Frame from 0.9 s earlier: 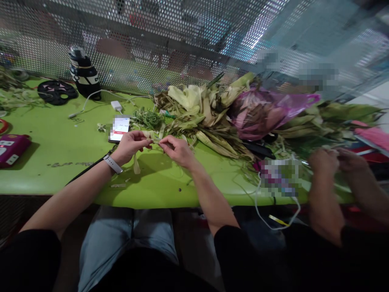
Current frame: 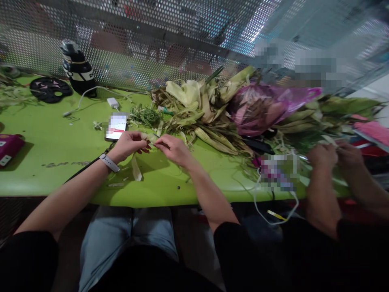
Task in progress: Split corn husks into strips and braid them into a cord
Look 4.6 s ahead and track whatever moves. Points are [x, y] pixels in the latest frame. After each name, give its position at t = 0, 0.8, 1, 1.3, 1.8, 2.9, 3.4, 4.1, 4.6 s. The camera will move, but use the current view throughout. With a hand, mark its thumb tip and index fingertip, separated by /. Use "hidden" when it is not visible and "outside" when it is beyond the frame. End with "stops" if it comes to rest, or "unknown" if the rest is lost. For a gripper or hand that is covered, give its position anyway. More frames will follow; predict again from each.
partly braided pale green corn husk strips: [151, 142] [151, 140] [152, 140] [154, 139] [155, 140] [154, 141] [156, 141] [158, 146] [147, 141]
left hand: [148, 145]/[149, 143] [150, 137]/[151, 142] [149, 139]/[152, 139] [151, 142]/[152, 141] [156, 145]/[152, 144] [154, 144]/[152, 141] [154, 142]/[154, 146] [162, 151]/[157, 156] [150, 134]/[151, 135]
right hand: [155, 146]/[154, 146] [151, 145]/[155, 145] [152, 143]/[155, 143] [157, 139]/[158, 137] [156, 142]/[155, 142] [154, 134]/[157, 139] [157, 133]/[159, 135] [154, 135]/[155, 138] [149, 145]/[152, 150]

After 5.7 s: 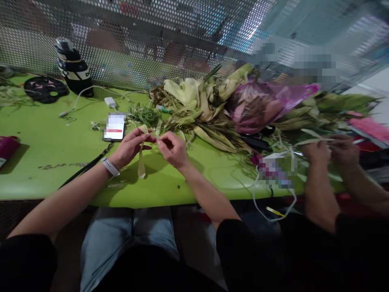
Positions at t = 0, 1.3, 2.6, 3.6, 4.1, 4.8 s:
left hand: [148, 136]/[150, 133] [152, 138]/[147, 138] [150, 136]/[144, 136] [156, 144]/[150, 147] [153, 142]/[151, 142] [155, 141]/[152, 141]
right hand: [154, 143]/[157, 147] [151, 142]/[154, 144] [155, 140]/[158, 143] [154, 139]/[153, 141] [162, 139]/[159, 137] [138, 151]/[139, 153]

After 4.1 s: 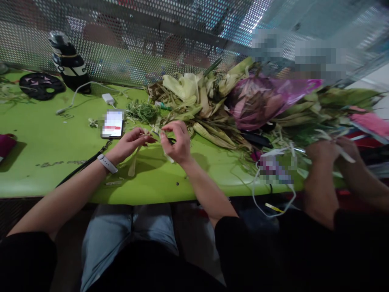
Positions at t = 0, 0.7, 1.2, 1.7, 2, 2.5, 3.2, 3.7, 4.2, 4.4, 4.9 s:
partly braided pale green corn husk strips: [154, 137] [150, 138] [148, 139] [145, 142] [144, 144] [141, 144] [146, 139] [150, 132] stops
left hand: [151, 139]/[149, 138] [153, 138]/[150, 137] [154, 140]/[149, 140] [153, 141]/[148, 143] [154, 141]/[151, 143] [147, 128]/[144, 136] [149, 132]/[147, 138] [150, 137]/[148, 137] [152, 143]/[150, 143] [152, 144]/[151, 144] [150, 134]/[147, 140]
right hand: [160, 135]/[158, 134] [136, 148]/[137, 150] [140, 150]/[144, 156] [140, 154]/[144, 157] [140, 156]/[144, 160] [150, 143]/[154, 153] [146, 131]/[148, 140] [153, 128]/[152, 132] stops

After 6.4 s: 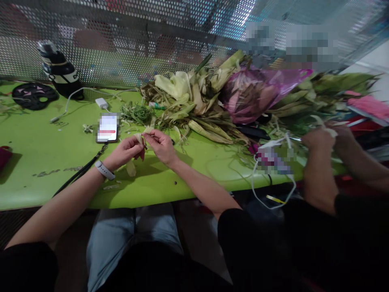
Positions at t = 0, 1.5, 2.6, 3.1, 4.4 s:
left hand: [146, 147]/[145, 149] [142, 137]/[140, 139] [148, 141]/[145, 142] [147, 141]/[146, 144] [144, 139]/[144, 138]
right hand: [143, 136]/[143, 140] [141, 144]/[142, 146] [145, 133]/[147, 137] [146, 132]/[149, 136] [146, 138]/[147, 140]

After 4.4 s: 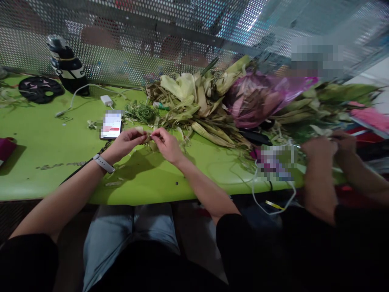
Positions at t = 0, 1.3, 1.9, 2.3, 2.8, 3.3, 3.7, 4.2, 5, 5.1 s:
left hand: [148, 138]/[148, 137] [144, 138]/[142, 136] [149, 145]/[152, 144] [148, 139]/[145, 138] [148, 148]/[146, 147] [151, 147]/[152, 142] [152, 146]/[148, 142] [143, 138]/[139, 135] [150, 144]/[142, 138] [150, 144]/[143, 138]
right hand: [151, 136]/[151, 138] [151, 145]/[151, 146] [155, 130]/[157, 134] [156, 126]/[160, 128] [152, 145]/[155, 144] [152, 133]/[157, 137] [153, 134]/[156, 132] [168, 136]/[171, 135] [149, 139]/[151, 140] [148, 141]/[150, 142]

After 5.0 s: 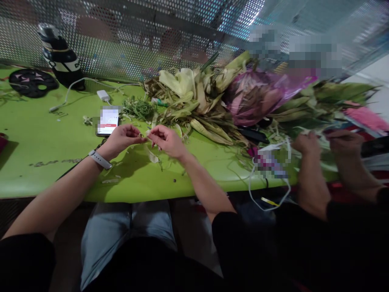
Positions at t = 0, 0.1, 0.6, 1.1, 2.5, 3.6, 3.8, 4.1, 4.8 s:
partly braided pale green corn husk strips: [147, 138] [146, 139] [146, 140] [147, 141] [148, 139] [144, 139] [145, 139] [148, 147] [144, 134]
left hand: [147, 141]/[139, 135] [147, 141]/[141, 135] [149, 143]/[142, 136] [149, 145]/[146, 141] [148, 139]/[148, 138] [146, 136]/[146, 140] [146, 134]/[146, 140] [150, 143]/[149, 148] [140, 126]/[140, 131]
right hand: [147, 136]/[149, 137] [145, 138]/[147, 139] [144, 137]/[147, 139] [145, 140]/[147, 142] [147, 142]/[144, 136] [144, 143]/[141, 130] [149, 138]/[145, 131] [150, 133]/[148, 130] [146, 141]/[146, 139]

